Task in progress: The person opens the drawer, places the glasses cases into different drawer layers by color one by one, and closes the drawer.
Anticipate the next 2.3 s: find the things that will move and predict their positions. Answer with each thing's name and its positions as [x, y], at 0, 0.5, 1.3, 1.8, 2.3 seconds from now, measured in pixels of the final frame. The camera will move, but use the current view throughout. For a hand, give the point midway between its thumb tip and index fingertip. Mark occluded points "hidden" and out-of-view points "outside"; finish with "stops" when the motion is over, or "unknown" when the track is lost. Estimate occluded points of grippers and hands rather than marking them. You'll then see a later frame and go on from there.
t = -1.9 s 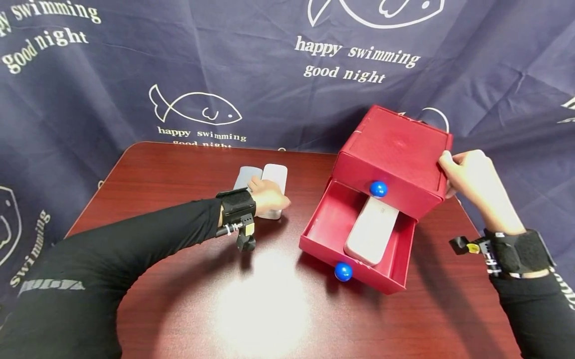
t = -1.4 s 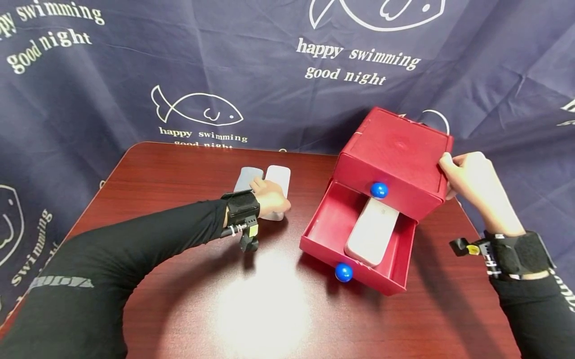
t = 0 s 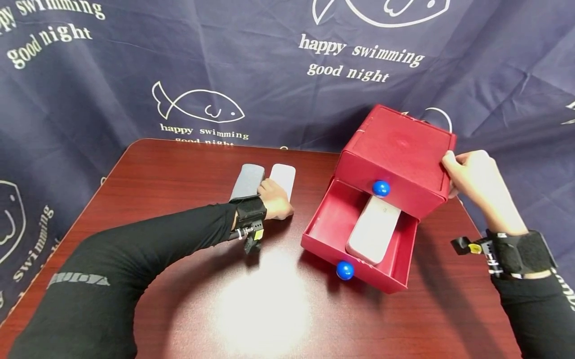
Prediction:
left hand: [276, 199] [280, 205] [278, 203] [284, 201] [288, 207]

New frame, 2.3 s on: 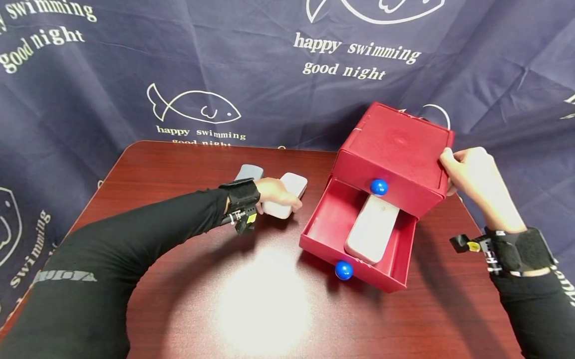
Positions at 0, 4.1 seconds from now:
white glasses case: [286, 194] [341, 206]
left hand: [285, 207] [339, 215]

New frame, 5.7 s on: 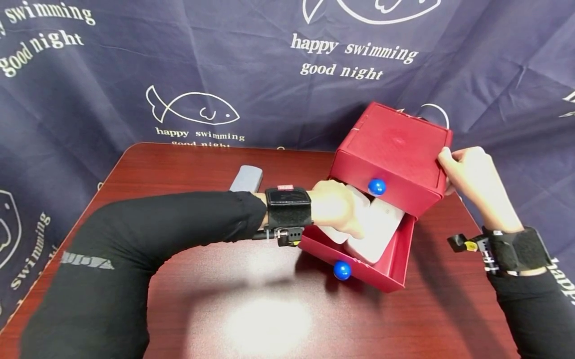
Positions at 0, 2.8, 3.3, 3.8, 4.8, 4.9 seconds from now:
white glasses case: [345, 212] hidden hidden [332, 210] stops

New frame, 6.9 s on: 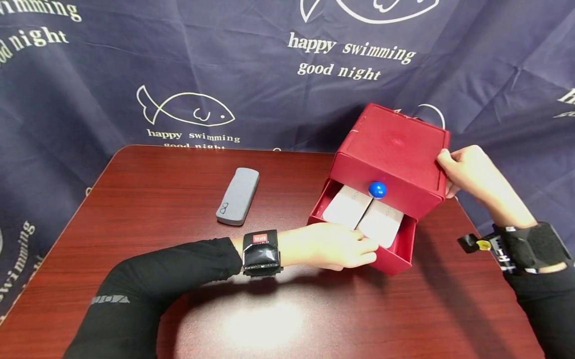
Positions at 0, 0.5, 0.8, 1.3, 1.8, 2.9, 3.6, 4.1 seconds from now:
red drawer with blue knob: [363, 227] [364, 227] [365, 217] [369, 213] [370, 208] stops
left hand: [361, 254] [363, 252] [364, 238] [370, 225] [371, 213] [369, 213] [358, 222] [354, 232]

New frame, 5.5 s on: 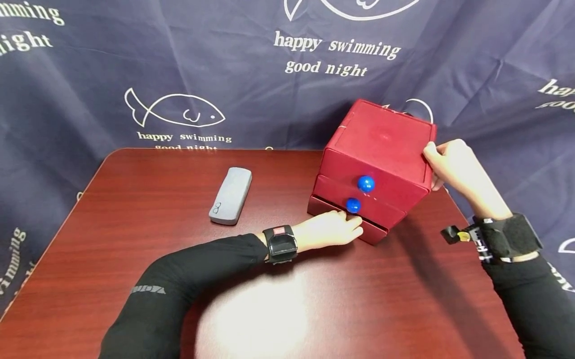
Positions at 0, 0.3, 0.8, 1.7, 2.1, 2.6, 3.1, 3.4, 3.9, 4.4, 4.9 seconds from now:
red drawer with blue knob: [348, 220] [347, 221] [347, 223] [345, 227] [344, 228] [343, 231] [341, 234] [340, 237] [338, 241] [336, 247] [337, 247]
left hand: [350, 227] [349, 229] [347, 235] [348, 245] [347, 249] [343, 255] [340, 261] [337, 265] [336, 277] [333, 284] [323, 278]

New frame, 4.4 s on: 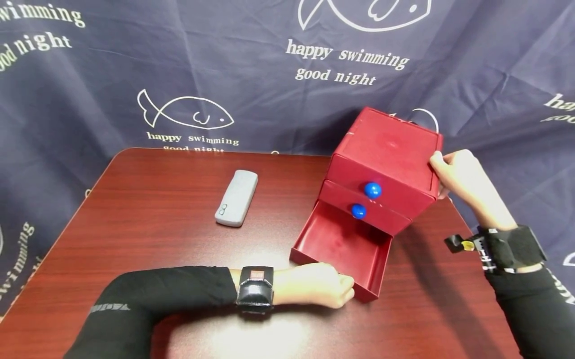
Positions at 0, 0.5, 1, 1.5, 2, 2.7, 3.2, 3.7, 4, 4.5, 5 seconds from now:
gray glasses case: [236, 197] [236, 197] [236, 197] [236, 197] [236, 197] [240, 195] [240, 194] [240, 195] [241, 196] [242, 196] [248, 200]
left hand: [338, 288] [328, 282] [311, 236] [272, 192] [250, 191] [237, 197] [235, 199] [233, 200] [232, 205] [230, 203] [234, 205]

